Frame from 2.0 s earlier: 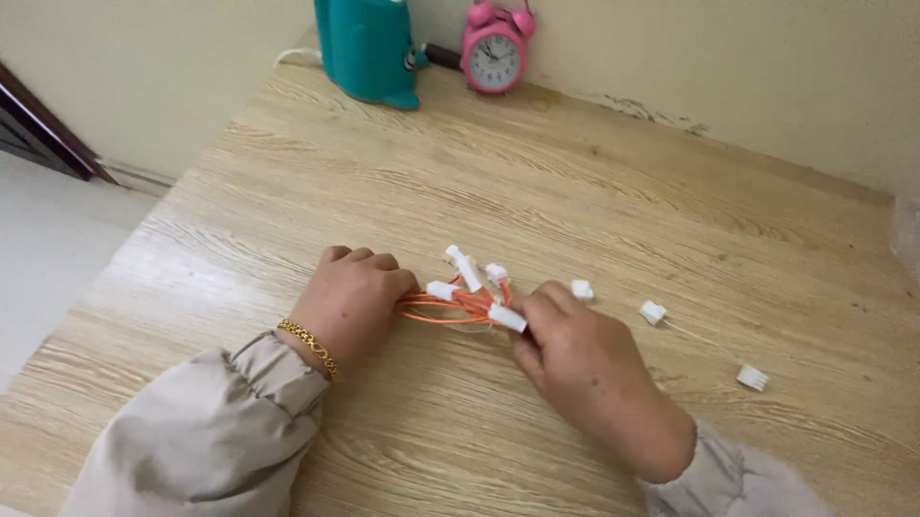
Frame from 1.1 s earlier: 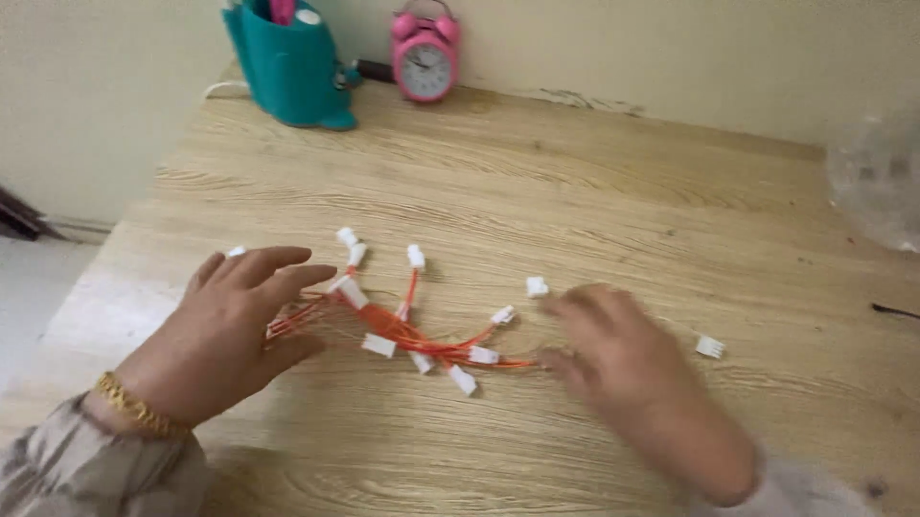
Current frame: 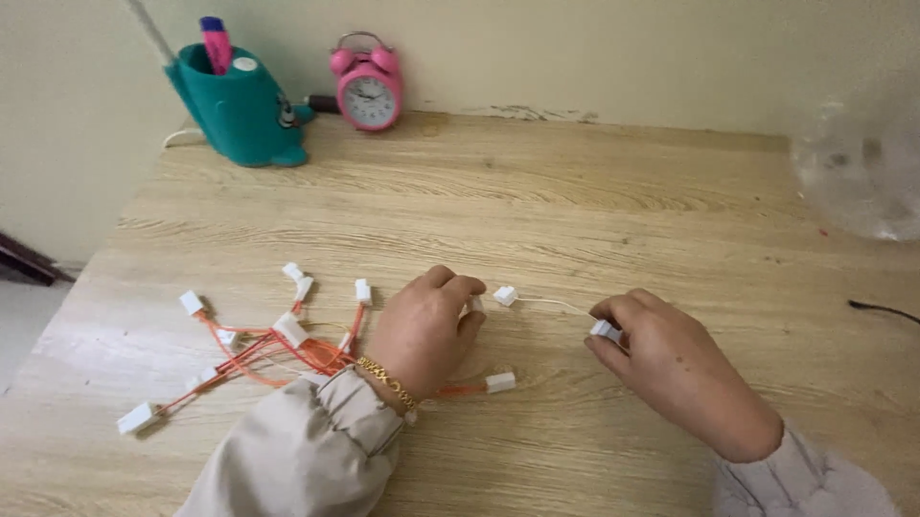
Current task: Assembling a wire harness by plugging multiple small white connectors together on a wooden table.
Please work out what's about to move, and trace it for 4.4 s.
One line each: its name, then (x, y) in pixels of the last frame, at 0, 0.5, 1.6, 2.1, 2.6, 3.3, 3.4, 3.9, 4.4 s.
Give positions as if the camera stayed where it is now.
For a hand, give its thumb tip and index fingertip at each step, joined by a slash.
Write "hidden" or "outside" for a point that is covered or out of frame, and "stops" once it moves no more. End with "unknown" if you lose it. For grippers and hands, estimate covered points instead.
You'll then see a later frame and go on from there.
bundle of orange and red wires with white plugs: (309, 350) (309, 350) (309, 350) (309, 350) (309, 350) (313, 353) (306, 351) (382, 350) (439, 331)
small white connector housing: (471, 304) (446, 335) (460, 454) (472, 489) (341, 418) (114, 296) (99, 267) (350, 241) (425, 225)
short white wire with a connector at each end: (556, 303) (522, 297) (521, 297) (521, 297) (521, 297) (521, 297) (521, 297) hidden hidden
left hand: (474, 310)/(480, 289) (459, 351)/(453, 327) (483, 467)/(510, 454) outside/(523, 502) unknown
right hand: (593, 341)/(595, 323) (555, 340)/(565, 324) unknown

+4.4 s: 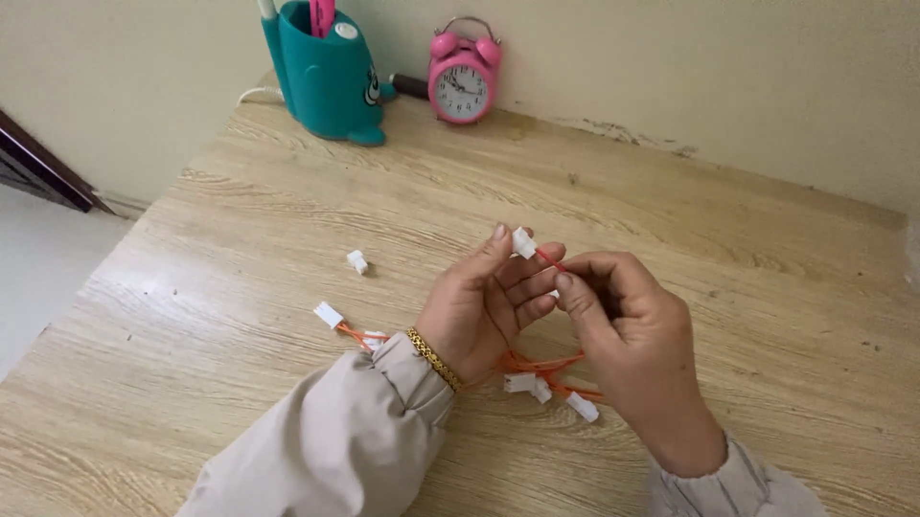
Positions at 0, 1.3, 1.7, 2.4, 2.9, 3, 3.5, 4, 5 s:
bundle of orange and red wires with white plugs: (523, 365) (513, 359) (518, 358) (526, 358) (530, 359) (528, 359) (530, 357) (532, 360) (542, 367)
small white connector housing: (523, 243) (531, 252) (532, 260) (537, 266) stops
left hand: (504, 231)/(525, 243) (510, 246)/(526, 230) (514, 252)/(532, 235) (519, 258)/(535, 237) (523, 258)/(536, 235) stops
right hand: (561, 284)/(562, 274) (572, 282)/(570, 282) (573, 286)/(571, 288) (574, 291)/(570, 292) (575, 290)/(571, 291) (573, 290)/(566, 286) (571, 289)/(567, 290) stops

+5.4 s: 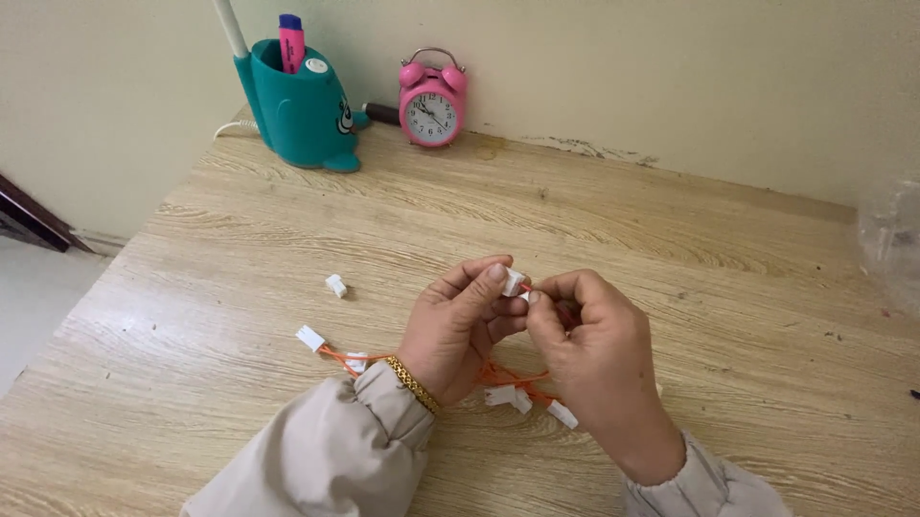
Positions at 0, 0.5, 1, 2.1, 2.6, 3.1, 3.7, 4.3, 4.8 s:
bundle of orange and red wires with white plugs: (499, 376) (498, 376) (461, 378) (463, 372) (455, 369) (436, 379) (482, 397) (445, 383) (458, 374)
left hand: (499, 274)/(507, 266) (490, 266)/(505, 251) (436, 227)/(443, 211) (304, 411)/(325, 415) unknown
right hand: (536, 302)/(532, 303) (538, 296)/(535, 294) (546, 284)/(546, 281) (540, 307)/(545, 297) (521, 297)/(546, 283) (543, 281)/(561, 260) (521, 401)/(512, 392) (478, 389)/(483, 368) (485, 375)/(493, 365)

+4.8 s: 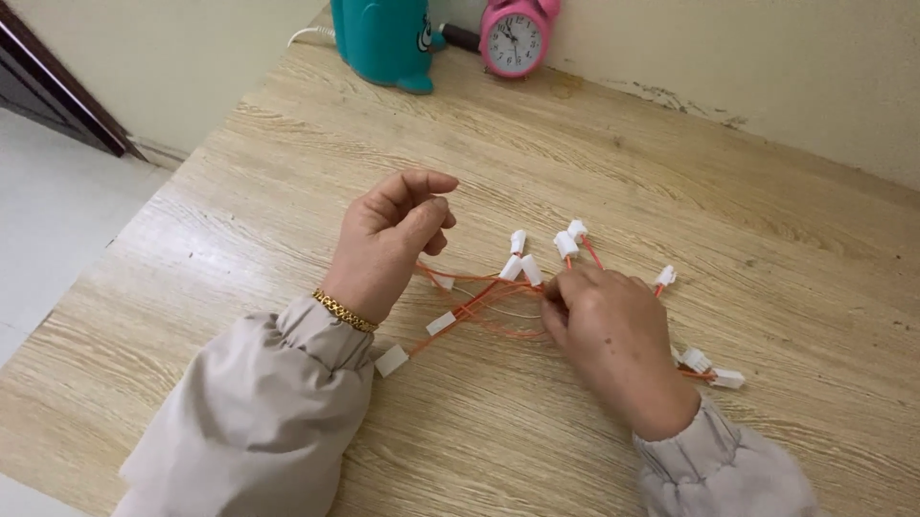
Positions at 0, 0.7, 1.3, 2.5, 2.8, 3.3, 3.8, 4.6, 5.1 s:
bundle of orange and red wires with white plugs: (539, 294) (559, 295) (594, 302) (657, 322) (677, 323) (659, 322) (632, 321) (634, 312) (633, 307)
small white connector housing: (578, 230) (578, 230) (578, 230) (578, 230) (578, 230) (578, 230) (578, 230) (578, 230) (599, 233)
left hand: (440, 207)/(451, 185) (383, 185)/(393, 165) (499, 244)/(503, 220) (610, 309)/(622, 244) (618, 292)/(641, 261) (605, 270)/(606, 231) (588, 239)/(575, 216) (627, 273)/(620, 267) (619, 263)/(625, 247)
right hand: (545, 310)/(553, 303) (606, 256)/(603, 254) (640, 232)/(635, 236) (643, 226)/(637, 229) (629, 230)/(624, 232) (614, 242)/(607, 242) (618, 315)/(622, 281) (625, 264)/(617, 257) (621, 260)/(602, 269)

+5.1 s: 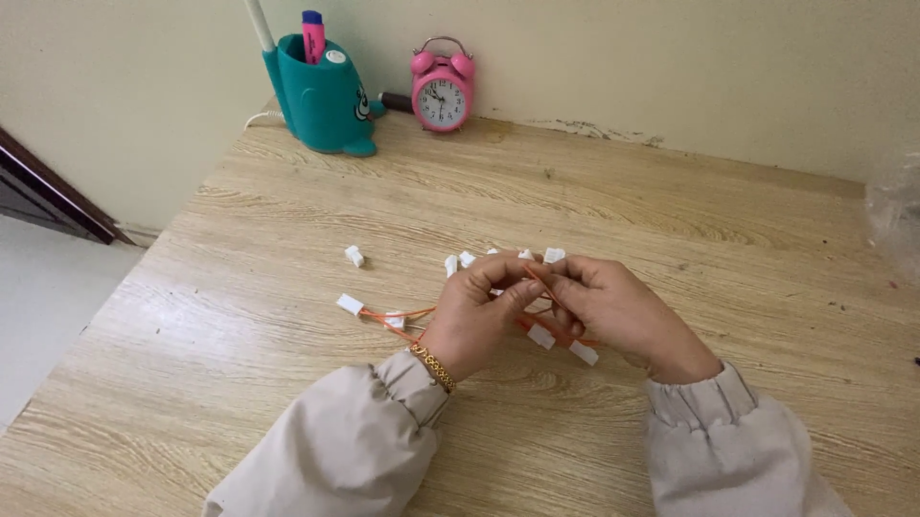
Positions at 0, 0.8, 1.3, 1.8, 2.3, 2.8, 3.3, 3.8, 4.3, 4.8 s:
bundle of orange and red wires with white plugs: (532, 319) (525, 316) (526, 316) (528, 318) (527, 318) (525, 317) (523, 319) (518, 319) (513, 318) (510, 318)
small white connector housing: (526, 256) (505, 262) (505, 261) (508, 261) (517, 267) (511, 266) (516, 270) (506, 263) (507, 264) (511, 270)
left hand: (545, 281)/(549, 265) (491, 251)/(499, 240) (492, 247)/(503, 245) (494, 248)/(507, 247) (503, 251)/(512, 255) (498, 247)/(510, 257) (505, 248)/(511, 256) (492, 241)/(501, 248) (492, 239)/(490, 252) (500, 243)/(499, 254)
right hand: (545, 277)/(533, 288) (549, 255)/(540, 267) (547, 253)/(545, 261) (548, 255)/(549, 262) (539, 258)/(540, 267) (534, 270)/(532, 272) (534, 267)/(532, 279) (523, 275)/(523, 272) (529, 268)/(522, 272) (533, 274)/(529, 279)

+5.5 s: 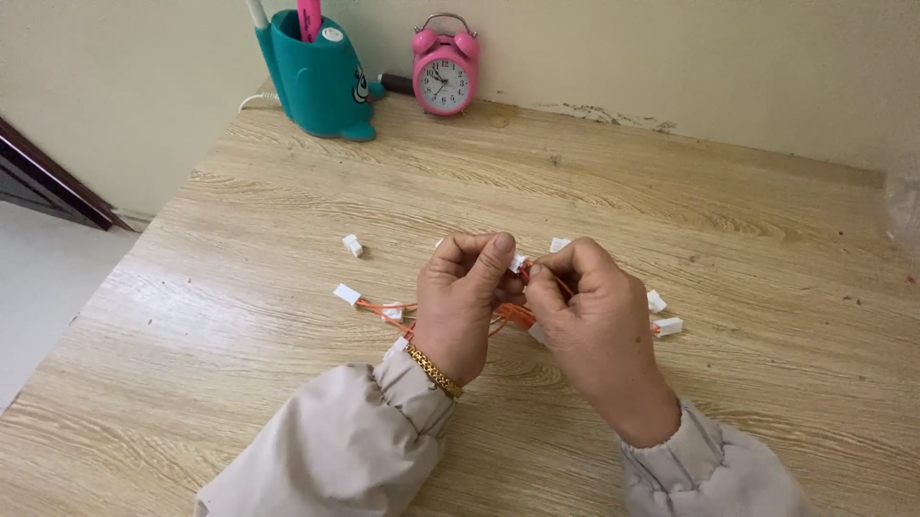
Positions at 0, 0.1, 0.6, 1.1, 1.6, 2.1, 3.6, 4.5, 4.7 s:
bundle of orange and red wires with white plugs: (515, 313) (515, 314) (518, 314) (517, 315) (520, 317) (516, 315) (526, 316) (484, 302) (481, 301)
small white connector housing: (517, 263) (518, 263) (511, 251) (514, 240) (520, 244) (512, 239) (610, 227) (589, 246) (589, 246)
left hand: (504, 237)/(503, 250) (504, 238)/(503, 248) (496, 232)/(504, 238) (505, 238)/(506, 232) (509, 244)/(505, 240) (503, 236)/(502, 234) (497, 236)/(485, 212) (387, 166)/(383, 138) (377, 160)/(378, 132)
right hand: (544, 273)/(537, 276) (543, 270)/(537, 273) (537, 264)/(534, 264) (546, 257)/(540, 259) (551, 261)/(550, 262) (541, 252)/(535, 249) (641, 262)/(648, 288) (521, 290)/(519, 285) (509, 296)/(511, 296)

